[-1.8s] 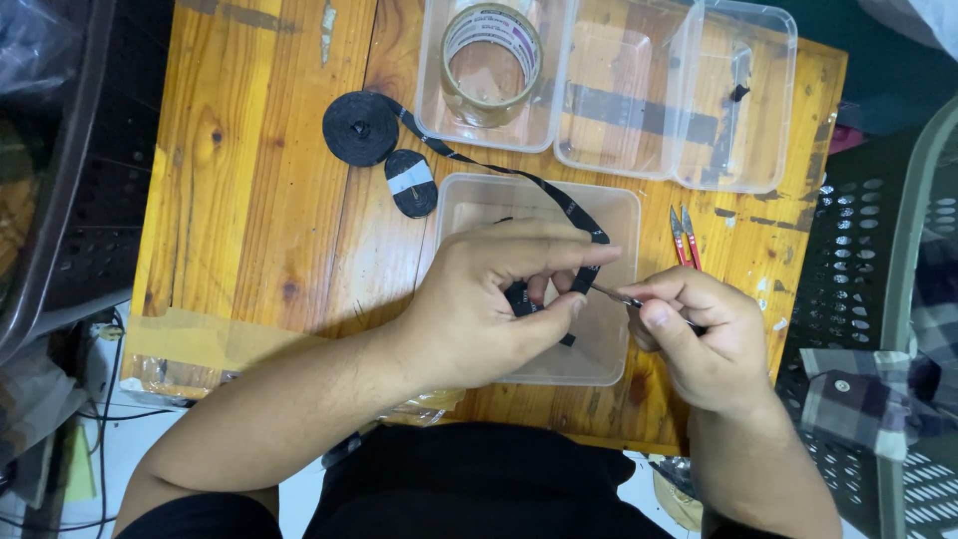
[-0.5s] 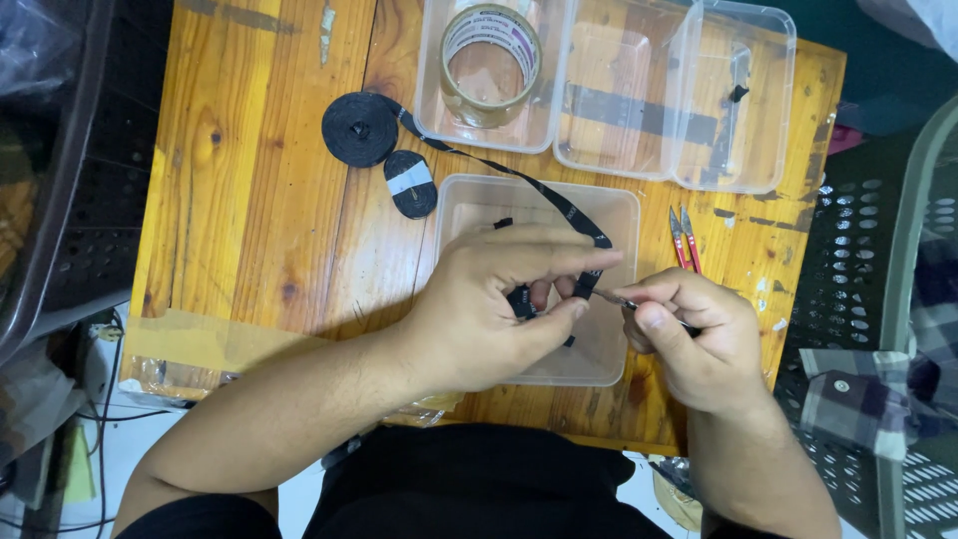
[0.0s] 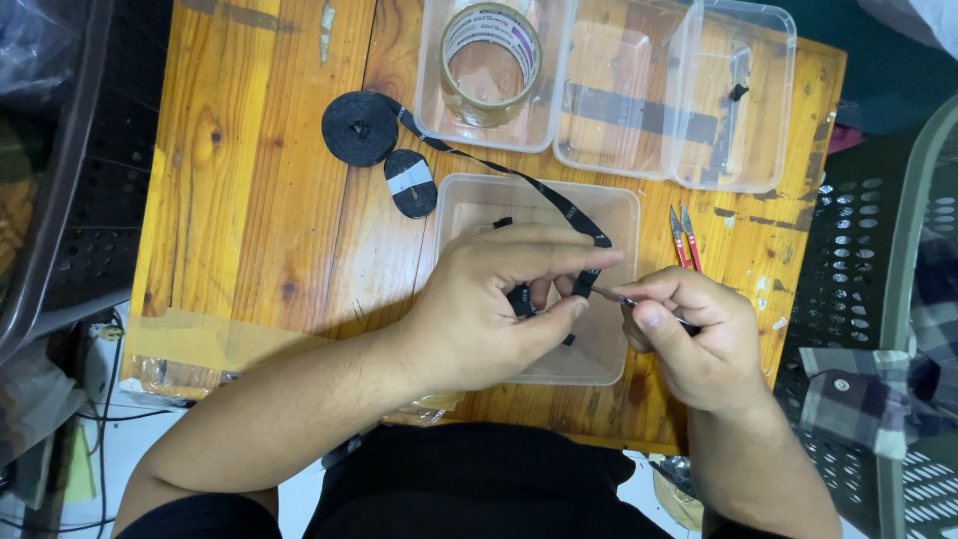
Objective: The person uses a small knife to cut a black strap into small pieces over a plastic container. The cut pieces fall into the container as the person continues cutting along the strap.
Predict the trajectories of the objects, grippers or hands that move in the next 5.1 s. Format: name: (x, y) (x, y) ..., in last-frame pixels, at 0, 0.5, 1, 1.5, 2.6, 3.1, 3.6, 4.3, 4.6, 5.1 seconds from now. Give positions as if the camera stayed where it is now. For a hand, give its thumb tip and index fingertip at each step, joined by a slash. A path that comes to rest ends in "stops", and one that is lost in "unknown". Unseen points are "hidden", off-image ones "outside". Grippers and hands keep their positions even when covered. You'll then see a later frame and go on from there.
small metal knife: (629, 302) (635, 297) (632, 301) (631, 301) (629, 302) (628, 302) (625, 303) (672, 302) (684, 287) (667, 290)
black strap unwinding from a roll: (557, 199) (555, 191) (554, 192) (555, 195) (556, 196) (555, 196) (556, 200) (574, 204) (575, 205) (564, 196)
left hand: (585, 296)/(620, 261) (577, 284)/(612, 243) (580, 289)/(615, 249) (579, 291)/(616, 251) (577, 294)/(616, 251) (578, 296)/(617, 253) (581, 298)/(620, 257) (573, 294)/(600, 278) (578, 283)/(595, 275) (575, 271)/(601, 247)
right hand: (645, 311)/(619, 298) (657, 304)/(629, 297) (655, 307)/(629, 301) (652, 310)/(627, 300) (651, 308)/(627, 302) (647, 310)/(625, 301) (641, 312)/(620, 300) (696, 313)/(667, 294) (713, 299)/(677, 283) (694, 294)/(661, 285)

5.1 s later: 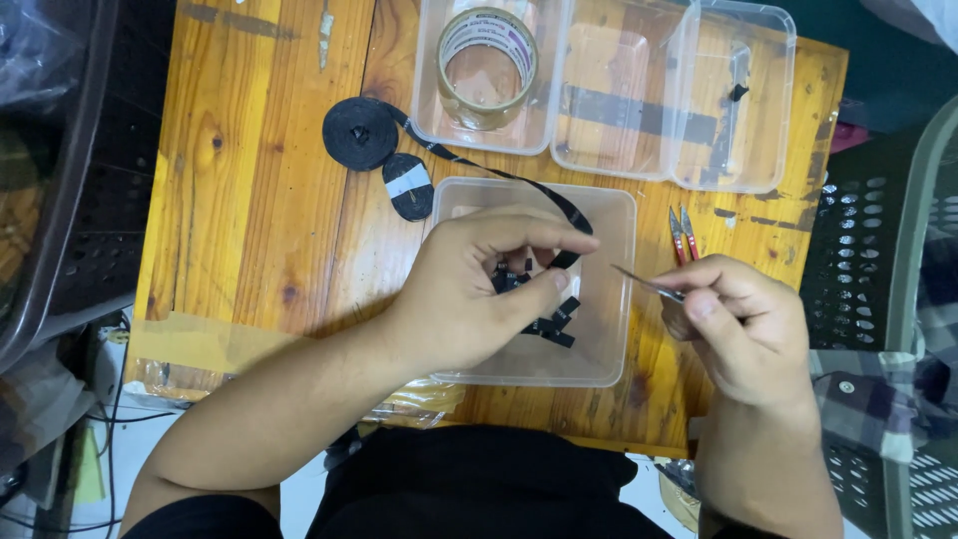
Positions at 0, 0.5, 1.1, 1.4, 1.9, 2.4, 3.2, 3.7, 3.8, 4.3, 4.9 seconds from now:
small metal knife: (665, 292) (638, 296) (632, 300) (631, 301) (631, 300) (632, 302) (626, 303) (623, 303) stops
left hand: (570, 274)/(595, 250) (578, 292)/(602, 253) (577, 288)/(601, 260) (572, 287)/(600, 260) (575, 286)/(600, 262) (574, 288)/(600, 264) (577, 294)/(601, 266) (582, 297)/(602, 269) (581, 295)/(605, 268) (582, 301)/(606, 270) (584, 303)/(611, 273)
right hand: (691, 296)/(658, 287) (660, 300)/(636, 294) (651, 306)/(631, 298) (649, 307)/(629, 299) (652, 306)/(630, 297) (649, 308)/(633, 298) (646, 310)/(624, 301) (640, 313)/(619, 301) stops

